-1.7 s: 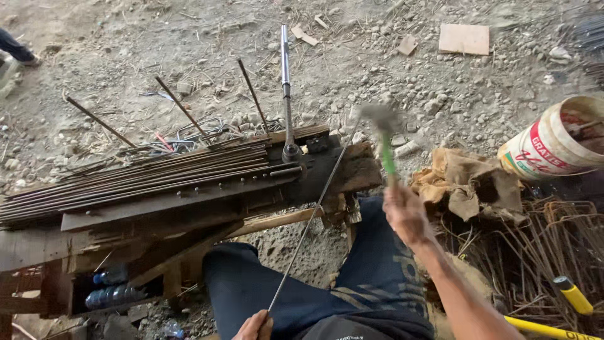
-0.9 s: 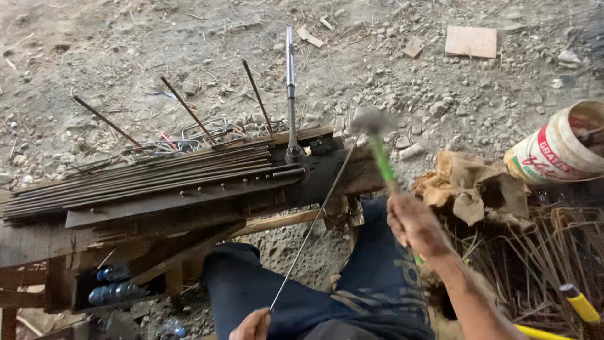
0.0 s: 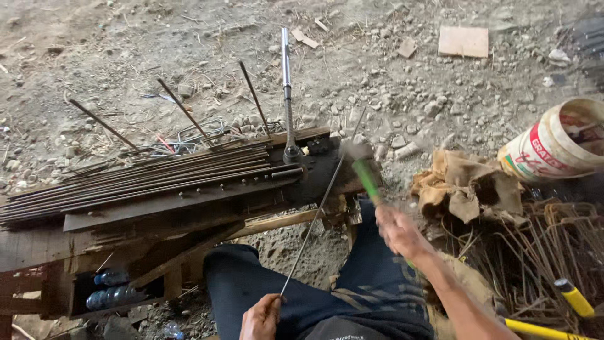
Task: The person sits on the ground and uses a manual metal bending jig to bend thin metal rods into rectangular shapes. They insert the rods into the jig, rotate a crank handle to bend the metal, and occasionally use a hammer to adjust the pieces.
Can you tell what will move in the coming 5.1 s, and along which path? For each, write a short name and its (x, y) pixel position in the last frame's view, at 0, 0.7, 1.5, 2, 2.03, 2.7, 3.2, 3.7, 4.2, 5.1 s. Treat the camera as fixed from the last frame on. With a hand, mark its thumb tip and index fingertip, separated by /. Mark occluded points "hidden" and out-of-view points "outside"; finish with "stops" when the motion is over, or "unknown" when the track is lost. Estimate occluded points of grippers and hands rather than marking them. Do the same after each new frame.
claw hammer with green handle: (372, 192) (378, 193) (428, 164) (398, 163) (399, 164) (380, 182) (219, 226) (71, 243) (81, 237) (81, 237)
thin metal rod: (321, 206) (347, 152) (341, 165) (329, 195) (327, 199) (319, 224) (310, 254) (312, 216) (304, 230) (279, 216)
left hand: (278, 299)/(285, 300) (319, 220)/(325, 224) (305, 247)/(314, 256) (287, 289)/(296, 296) (286, 290)/(296, 298) (283, 311)/(290, 316) (286, 315)/(288, 319) (265, 315)/(274, 308) (264, 315)/(268, 304) (156, 308)/(166, 315)
right hand: (382, 210)/(379, 224) (393, 220)/(385, 229) (419, 201)/(404, 219) (399, 194)/(389, 206) (401, 192)/(389, 201) (386, 193)/(388, 210) (253, 239)/(239, 222) (107, 245)/(90, 242) (255, 166)/(248, 158) (391, 138)/(391, 132)

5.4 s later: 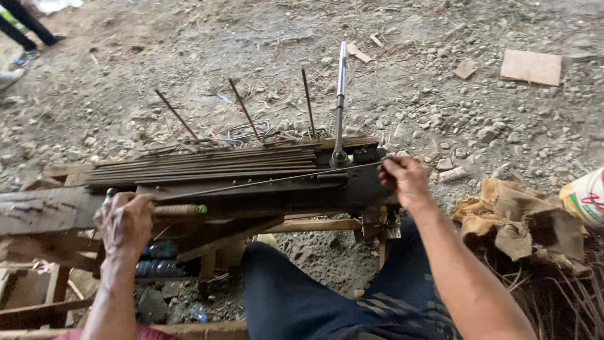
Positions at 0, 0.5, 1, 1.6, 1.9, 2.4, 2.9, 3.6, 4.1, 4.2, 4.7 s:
thin metal rod: (264, 182) (235, 175) (254, 182) (247, 176) (247, 173) (248, 174) (248, 171) (246, 171) stops
metal bending jig handle: (340, 101) (340, 101) (340, 101) (340, 101) (340, 101) (340, 101) (340, 101) (340, 101) (340, 101) (340, 101) (359, 95)
left hand: (150, 205)/(154, 199) (224, 177)/(219, 170) (245, 181)/(238, 173) stops
right hand: (387, 165)/(386, 161) (350, 167)/(353, 163) (369, 170)/(373, 165) (361, 166)/(363, 163) (359, 166)/(360, 165) (356, 169)/(357, 169) (356, 167)/(356, 165) (358, 164)/(356, 163) (360, 144)/(359, 142) (351, 132)/(347, 122) (354, 108)/(347, 114)

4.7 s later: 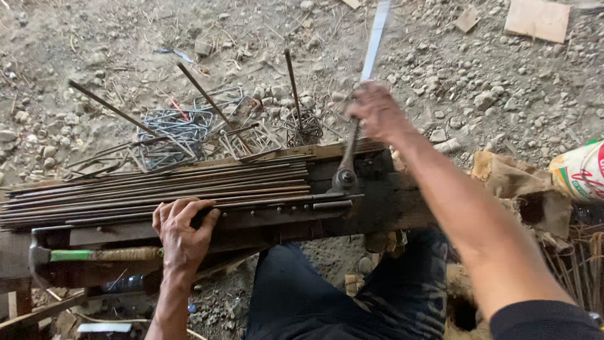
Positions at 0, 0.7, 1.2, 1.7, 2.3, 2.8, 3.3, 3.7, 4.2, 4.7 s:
metal bending jig handle: (364, 89) (450, 121) (467, 138) (496, 224) (492, 285) (500, 221) (484, 185) (486, 269) (488, 215) (323, 96)
right hand: (359, 108)/(349, 114) (467, 121)/(449, 110) (487, 141)/(476, 135) (513, 234)/(519, 233) (472, 284)/(492, 294) (482, 243)/(516, 212) (479, 195)/(491, 190) (474, 275)/(486, 278) (475, 227)/(493, 217) (352, 213)/(361, 208)

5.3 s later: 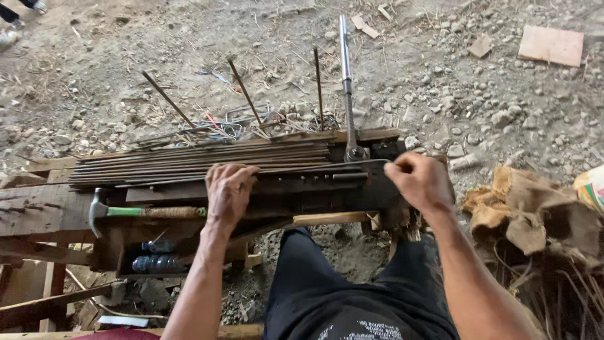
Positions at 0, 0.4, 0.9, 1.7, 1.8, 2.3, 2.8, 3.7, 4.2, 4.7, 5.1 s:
thin metal rod: (266, 171) (445, 88) (427, 100) (408, 113) (403, 125) (399, 177) (413, 171) (414, 168) (415, 169) (409, 169) (409, 169)
left hand: (255, 179)/(257, 171) (376, 172)/(385, 162) (390, 200)/(384, 216) (298, 200)/(306, 194) (287, 193)/(296, 187) (269, 141)/(265, 112) (243, 187)/(241, 171) (275, 189)/(275, 177) (279, 187)/(280, 175) (280, 190)/(279, 180) (280, 192)/(279, 180)
right hand: (385, 167)/(389, 174) (387, 205)/(370, 199) (446, 177)/(443, 171) (458, 198)/(452, 197) (461, 211)/(457, 209) (478, 232)/(471, 231) (446, 180)/(447, 174) (429, 172)/(428, 167) (421, 171)/(423, 169) (411, 170)/(414, 171) (373, 143)/(373, 136)

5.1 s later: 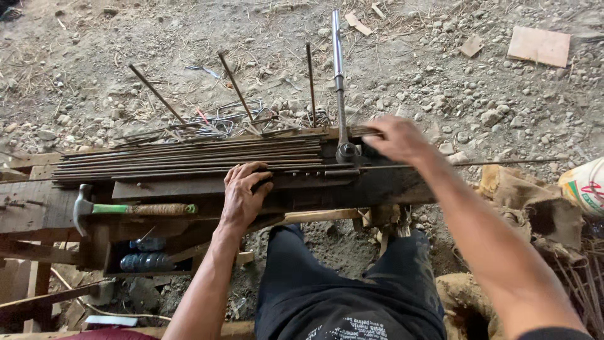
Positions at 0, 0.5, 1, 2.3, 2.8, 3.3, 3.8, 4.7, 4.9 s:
thin metal rod: (401, 166) (395, 171) (393, 169) (383, 230) (394, 239) (391, 237) (392, 237) (397, 251) (388, 263)
metal bending jig handle: (339, 83) (352, 84) (439, 121) (489, 192) (485, 184) (486, 183) (483, 181) (489, 190) (489, 204)
left hand: (273, 189)/(272, 177) (273, 189)/(271, 178) (271, 190)/(270, 179) (268, 187)/(271, 174) (266, 192)/(271, 176) (264, 191)/(270, 175) (264, 191)/(270, 174) outside outside
right hand: (366, 140)/(366, 134) (361, 119)/(345, 117) (447, 123)/(445, 117) (486, 193)/(489, 173) (471, 189)/(487, 174) (469, 189)/(486, 175) (480, 191)/(488, 181) (493, 197)/(493, 204) (519, 209)/(500, 217)

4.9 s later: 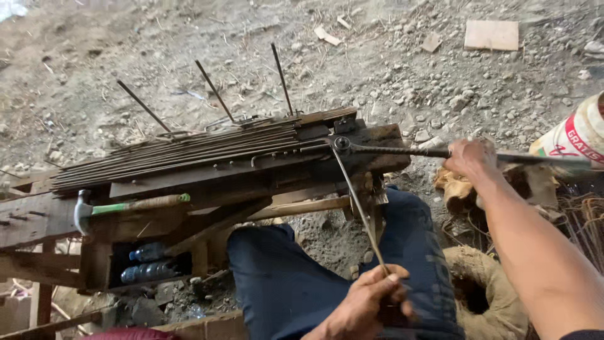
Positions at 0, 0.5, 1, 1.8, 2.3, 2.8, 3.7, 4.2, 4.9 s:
thin metal rod: (359, 208) (327, 209) (350, 207) (352, 189) (302, 166) (299, 161) (330, 143) (352, 107) (348, 112)
metal bending jig handle: (445, 154) (450, 188) (442, 163) (446, 154) (447, 156) (296, 48) stops
left hand: (399, 275)/(403, 276) (335, 288)/(343, 285) (389, 285)/(390, 282) (377, 213)/(389, 206) (388, 266)/(397, 260) (371, 250)/(380, 256) (313, 198)/(321, 188) (280, 101)/(286, 123) (278, 103)/(287, 124)
right hand: (472, 154)/(460, 167) (434, 193)/(459, 183) (440, 171)/(456, 176) (473, 157)/(456, 160) (443, 164)/(449, 150) (373, 177)/(369, 169) (372, 186)/(365, 181) (421, 111)/(410, 109) (410, 127)/(417, 130)

